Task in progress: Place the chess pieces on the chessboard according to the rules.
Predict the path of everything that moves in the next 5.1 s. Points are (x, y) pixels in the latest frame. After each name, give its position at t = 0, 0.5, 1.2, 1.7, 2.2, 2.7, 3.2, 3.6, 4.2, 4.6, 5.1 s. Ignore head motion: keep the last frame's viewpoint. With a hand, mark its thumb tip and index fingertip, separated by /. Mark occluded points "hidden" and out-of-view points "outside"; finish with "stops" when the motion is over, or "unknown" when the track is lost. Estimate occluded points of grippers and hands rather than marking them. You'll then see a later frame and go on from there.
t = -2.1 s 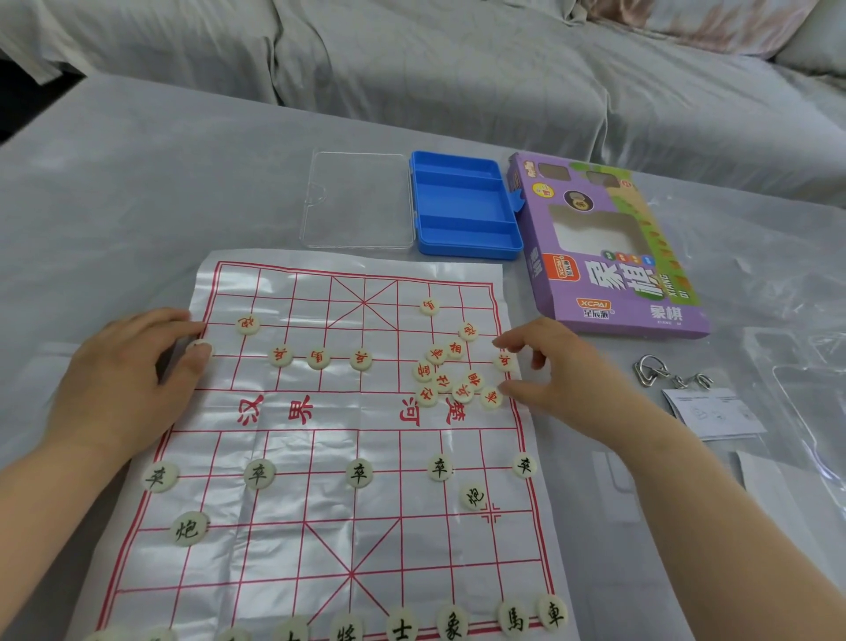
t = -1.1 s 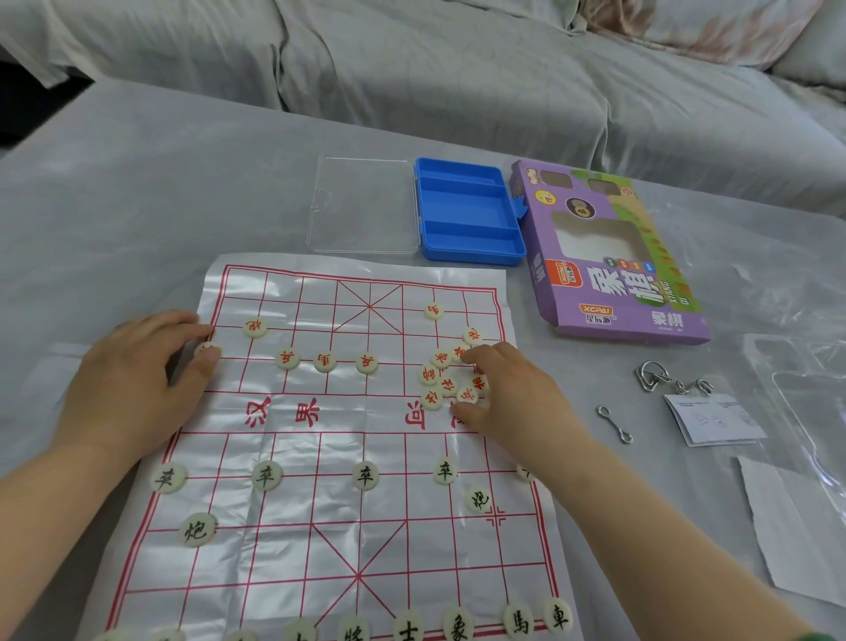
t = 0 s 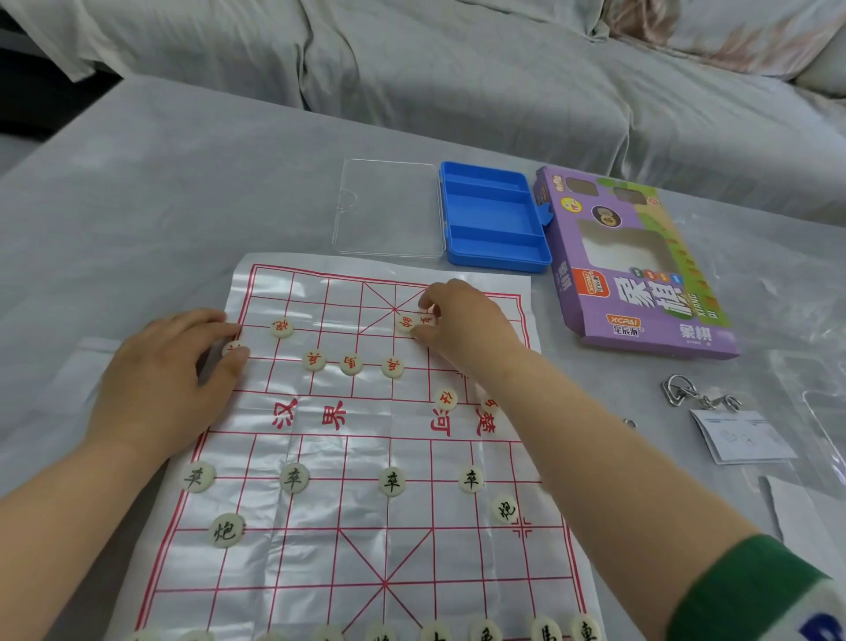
red soldier chess piece: (492, 403) (492, 403) (492, 403) (492, 403) (478, 400) (461, 366) (462, 366) stops
red advisor chess piece: (447, 398) (446, 396) (405, 327) stops
red chariot chess piece: (428, 317) (423, 298) stops
red elephant chess piece: (489, 403) (489, 403) (489, 403) (489, 403) (489, 403) hidden hidden hidden hidden (523, 409) (508, 401)
right hand: (405, 321)/(412, 299) (427, 411)/(413, 373) (389, 324)/(389, 308) (492, 409)/(472, 372) (465, 412)/(459, 372) (450, 368)/(431, 347) (435, 367)/(447, 348) (458, 371)/(440, 345) (494, 403)/(488, 367) (501, 409)/(492, 384) (469, 399)/(477, 371)

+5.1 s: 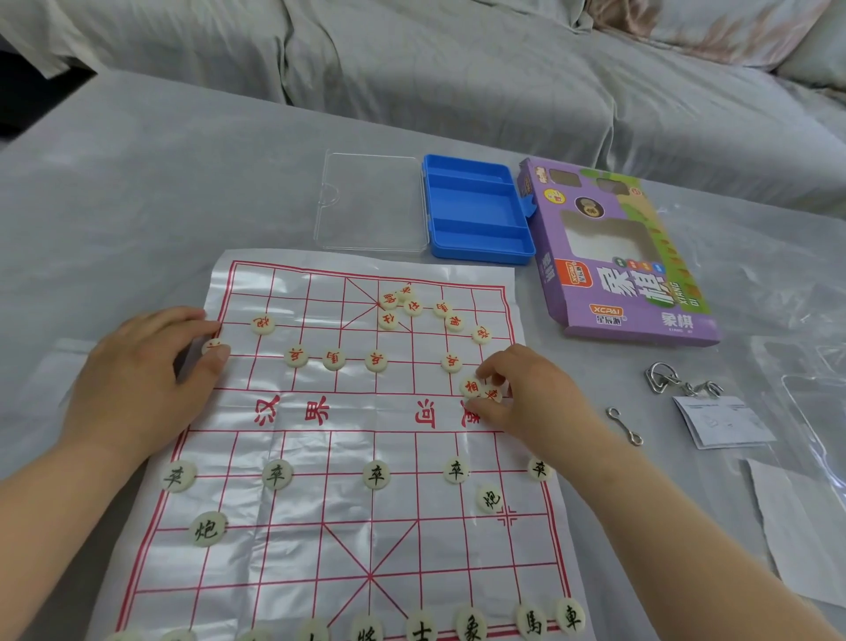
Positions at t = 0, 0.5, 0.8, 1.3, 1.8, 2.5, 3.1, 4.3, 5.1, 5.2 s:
red general chess piece: (472, 387) (475, 387) (457, 299) hidden hidden (394, 277) (394, 277) (394, 277) (377, 280) (377, 280)
red elephant chess piece: (492, 393) (494, 388) (471, 300) (378, 274) (378, 280) (346, 288) stops
right hand: (454, 392)/(462, 363) (461, 387)/(463, 362) (443, 302)/(445, 281) (371, 274)/(373, 259) (370, 281)/(376, 266) (392, 305)/(376, 277) (381, 312)/(378, 291) (385, 322)/(366, 304) (357, 280)/(376, 260) (359, 279)/(368, 251)

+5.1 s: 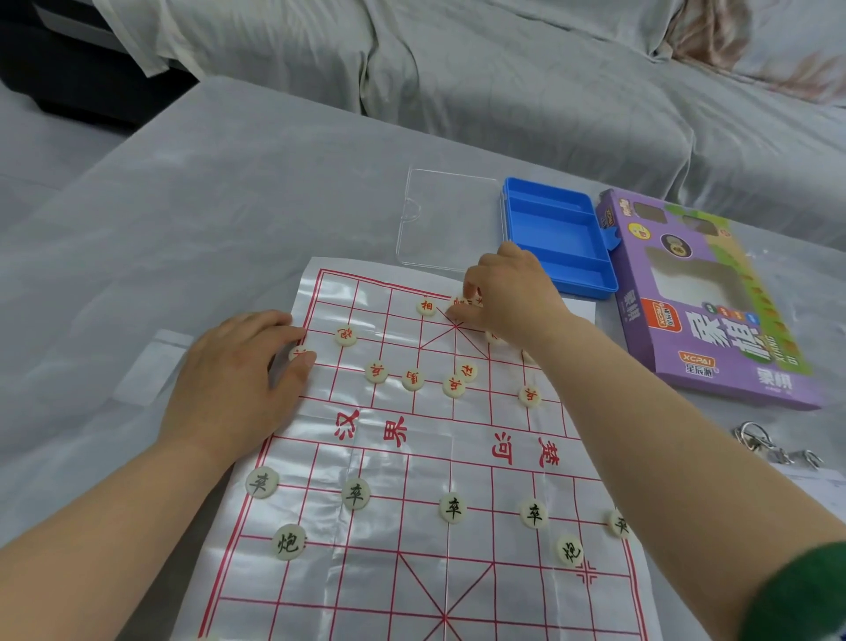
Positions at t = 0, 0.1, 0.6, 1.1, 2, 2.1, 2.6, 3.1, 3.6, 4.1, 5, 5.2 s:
red advisor chess piece: (467, 371) (467, 371) (467, 371) (467, 371) (467, 371) (465, 370) (474, 375) (480, 374) (447, 328) stops
red horse chess piece: (412, 379) (412, 379) (412, 379) (412, 379) (412, 379) (412, 379) (412, 379) (412, 379) (412, 379) (419, 349) (413, 327) (413, 327)
right hand: (438, 300)/(455, 281) (441, 299)/(449, 271) (490, 290)/(483, 273) (476, 297)/(472, 286) (455, 381)/(437, 344) (452, 378)/(437, 349) (468, 377)/(446, 353) (462, 373)/(451, 354) (433, 326)/(422, 302) (405, 347)/(402, 324) (527, 308)/(506, 300) (561, 336)/(538, 329)

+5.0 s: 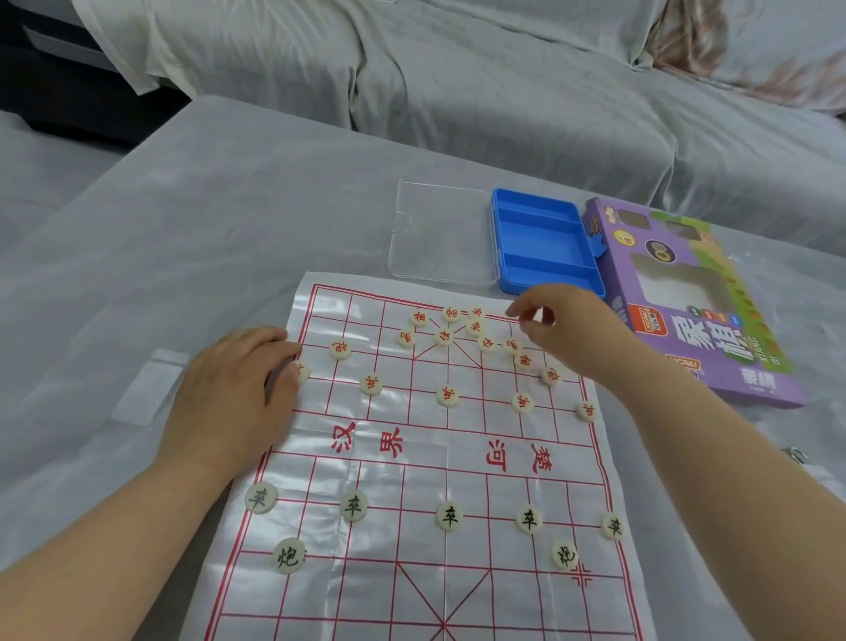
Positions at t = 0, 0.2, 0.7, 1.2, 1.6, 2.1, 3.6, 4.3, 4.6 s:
red chariot chess piece: (477, 313) (477, 313) (477, 313) (477, 313) (477, 313) (477, 313) (477, 313) (561, 304) (568, 330)
right hand: (516, 317)/(496, 309) (550, 343)/(528, 336) (519, 358)/(520, 340) (531, 371)/(526, 355) (534, 373)/(525, 347) (530, 356)/(519, 340) (485, 315)/(478, 294) (553, 302)/(550, 289) (559, 327)/(560, 315)

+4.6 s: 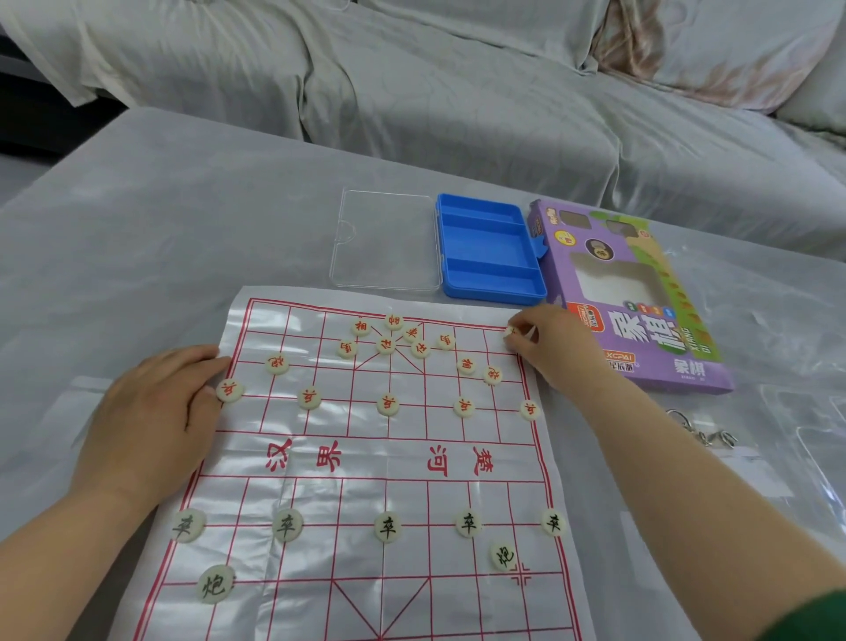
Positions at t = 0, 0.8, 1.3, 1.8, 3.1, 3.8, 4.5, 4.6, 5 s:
red horse chess piece: (446, 341) (446, 341) (446, 341) (442, 337) (486, 327) hidden hidden hidden hidden
red advisor chess piece: (420, 349) (420, 349) (420, 349) (420, 349) (420, 349) (423, 345) (457, 324) (451, 326) (450, 327)
right hand: (501, 329)/(504, 317) (499, 325)/(509, 316) (488, 336)/(477, 323) (434, 339)/(433, 315) (478, 320)/(480, 301) (403, 340)/(424, 328) (456, 329)/(443, 309) (451, 327)/(435, 309) (453, 329)/(445, 302)

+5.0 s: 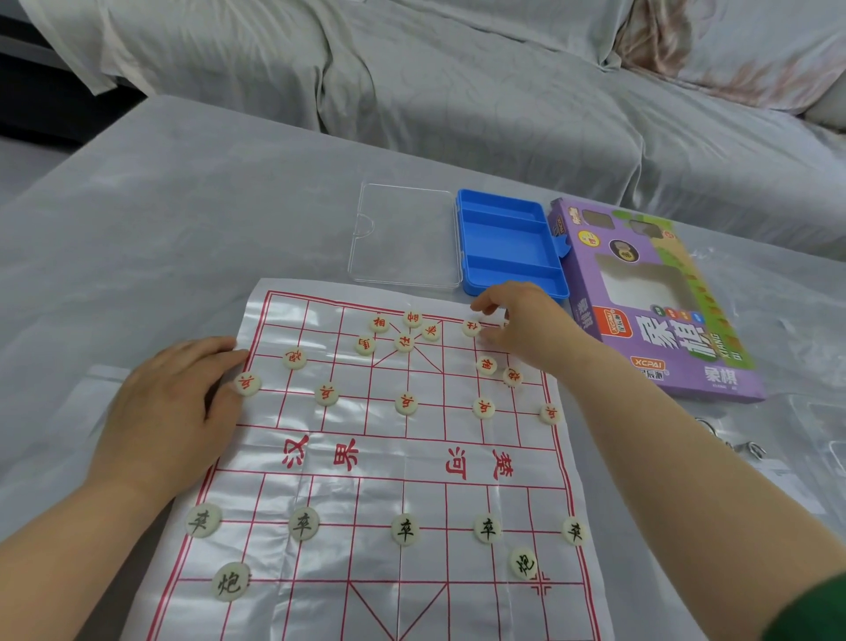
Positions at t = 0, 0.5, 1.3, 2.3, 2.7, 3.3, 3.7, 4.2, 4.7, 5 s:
red chariot chess piece: (431, 330) (431, 330) (431, 330) (431, 330) (433, 329) (439, 350) (382, 304) (267, 295) stops
left hand: (238, 372)/(239, 353) (240, 371)/(239, 352) (238, 372)/(240, 351) (234, 371)/(240, 353) (235, 372)/(240, 353) (232, 372)/(240, 354) (225, 374)/(241, 360) (221, 378)/(241, 366) (224, 376)/(242, 365) (228, 374)/(241, 362)
right hand: (474, 328)/(465, 300) (467, 326)/(461, 306) (483, 356)/(475, 335) (430, 331)/(423, 300) (422, 328)/(422, 310) (432, 354)/(416, 332) (374, 304)/(372, 286) (263, 289)/(267, 275) (359, 286)/(350, 268) (399, 328)/(385, 306)

